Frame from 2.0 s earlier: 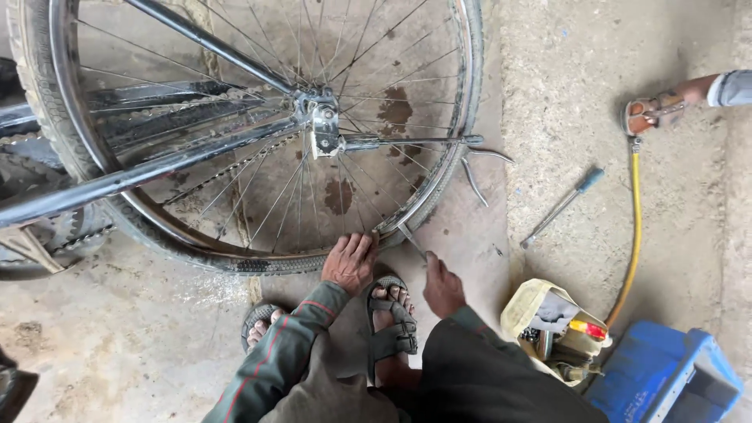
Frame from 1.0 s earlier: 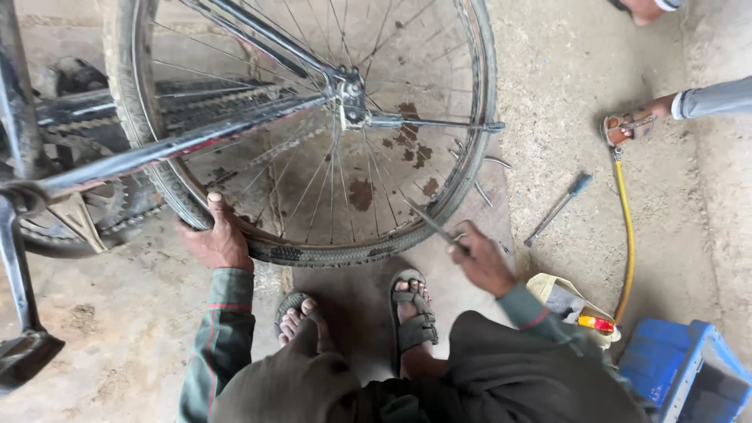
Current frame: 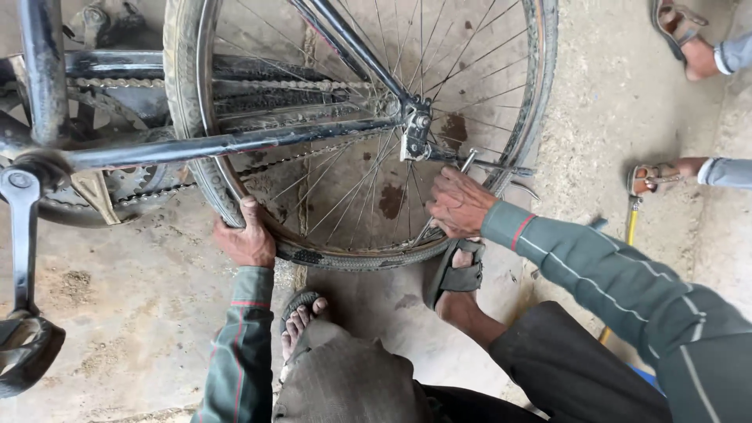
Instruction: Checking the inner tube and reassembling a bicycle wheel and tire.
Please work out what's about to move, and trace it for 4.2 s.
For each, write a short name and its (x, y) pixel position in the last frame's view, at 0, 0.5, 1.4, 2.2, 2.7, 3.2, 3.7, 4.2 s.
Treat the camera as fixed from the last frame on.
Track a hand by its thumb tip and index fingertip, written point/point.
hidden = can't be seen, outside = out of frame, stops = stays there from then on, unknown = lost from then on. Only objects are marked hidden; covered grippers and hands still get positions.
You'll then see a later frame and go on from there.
metal tire lever: (449, 194) (433, 259) (388, 298) (414, 226) (425, 272) (387, 309) (397, 252) (399, 227)
bicycle rear wheel with tire: (376, 103) (373, 111) (366, 108) (372, 113) (372, 114) (363, 116) (359, 111) (367, 111)
left hand: (253, 201)/(235, 206) (241, 207)/(250, 208) (256, 224)/(265, 226) (244, 168)/(220, 179) (250, 169)/(235, 183) stops
right hand: (440, 224)/(439, 209) (445, 272)/(448, 269) (382, 302)/(385, 303) (428, 221)/(436, 215) (434, 282)/(436, 280) (375, 301)/(380, 301) (421, 287)/(415, 274) (425, 226)/(429, 212)

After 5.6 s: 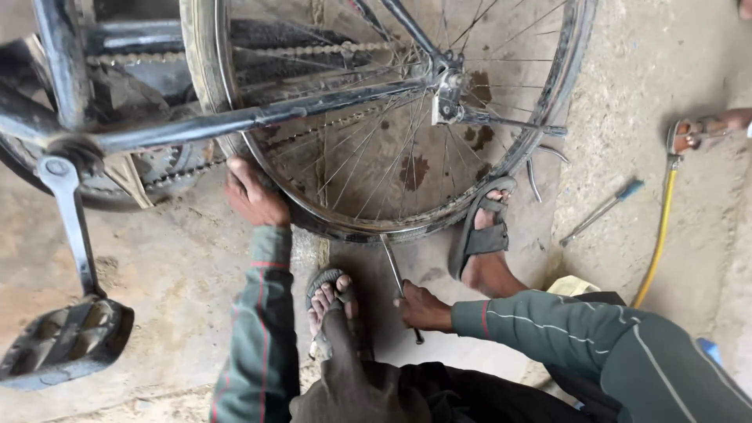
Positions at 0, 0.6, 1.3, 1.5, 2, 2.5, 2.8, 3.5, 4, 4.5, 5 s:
metal tire lever: (401, 288) (396, 283) (526, 234) (488, 240) (477, 216) (481, 215) (478, 228) stops
bicycle rear wheel with tire: (405, 73) (401, 66) (413, 24) (400, 18) (418, 3) (385, 6) (358, 26) (318, 19) (402, 23) (425, 26) (424, 22)
small metal valve pin: (542, 229) (542, 229) (542, 229) (542, 229) (542, 229) (542, 229) (542, 229) hidden hidden (410, 220) (376, 211)
left hand: (237, 165)/(255, 172) (246, 186)/(272, 186) (291, 182)/(266, 176) (340, 219)/(322, 203) (236, 135)/(154, 136) (281, 161)/(201, 160) (292, 177)/(232, 159) (279, 219)/(277, 207) (325, 223)/(314, 212) (340, 227)/(329, 215) (350, 227)/(339, 219)
right hand: (398, 304)/(404, 301) (406, 301)/(419, 299) (499, 257)/(508, 273) (474, 258)/(486, 272) (483, 240)/(489, 230) (471, 245)/(478, 237) (504, 233)/(514, 226) (519, 223)/(520, 222) (519, 203)/(513, 209) (415, 212)/(402, 210) (381, 192)/(372, 192)

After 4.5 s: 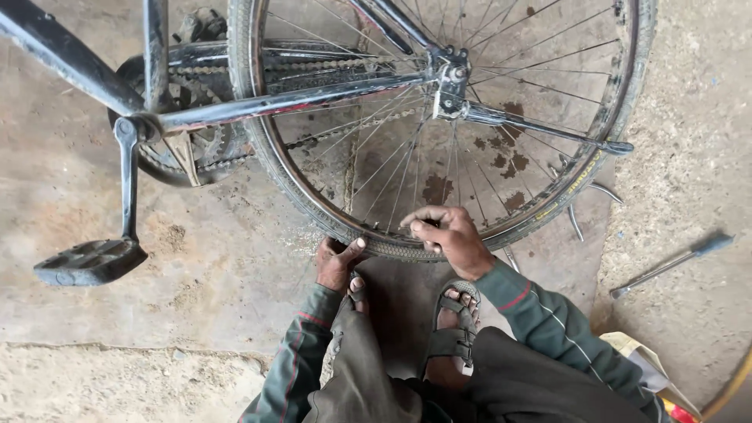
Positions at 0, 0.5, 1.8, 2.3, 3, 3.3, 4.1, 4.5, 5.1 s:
small metal valve pin: (403, 227) (379, 221) (379, 222) (419, 217) (382, 220) (383, 224) hidden hidden hidden
left hand: (360, 240)/(355, 231) (369, 242)/(364, 236) (369, 242)/(363, 237) (367, 239)/(345, 229) (372, 241)/(355, 234) (375, 241)/(357, 231) stops
right hand: (418, 227)/(409, 225) (396, 209)/(388, 210) (390, 216)/(387, 220) (428, 213)/(423, 214) (398, 215)/(389, 212) (396, 220)/(386, 219) (384, 223)/(389, 220) (384, 225)/(388, 222) (389, 227)/(392, 224)

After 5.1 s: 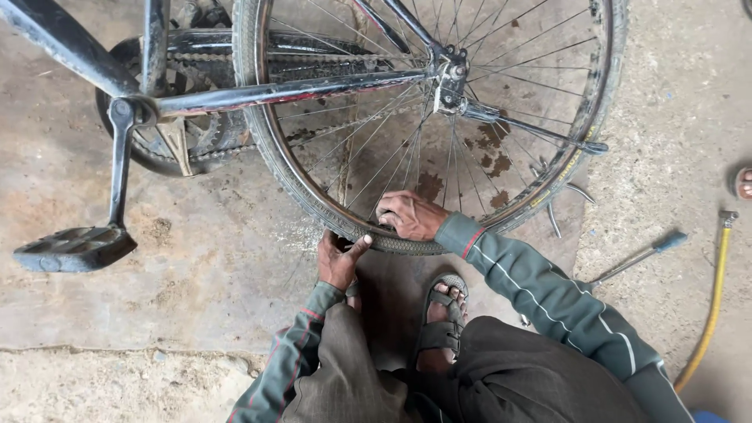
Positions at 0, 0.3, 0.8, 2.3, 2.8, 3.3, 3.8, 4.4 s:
bicycle rear wheel with tire: (437, 73) (438, 72) (439, 74) (436, 69) (439, 72) (437, 73) (455, 63) (434, 72)
left hand: (371, 236)/(352, 224) (372, 236)/(352, 224) (373, 237)/(354, 224) (376, 237)/(358, 226) (375, 239)/(358, 227) (376, 238)/(357, 225) (296, 250)/(300, 195) (344, 221)/(337, 210)
right hand: (383, 220)/(384, 218) (380, 217)/(393, 218) (380, 219)/(396, 217) (396, 223)/(388, 218) (388, 219)/(390, 215) (394, 218)/(390, 202) (397, 216)/(391, 196) (403, 217)/(393, 195)

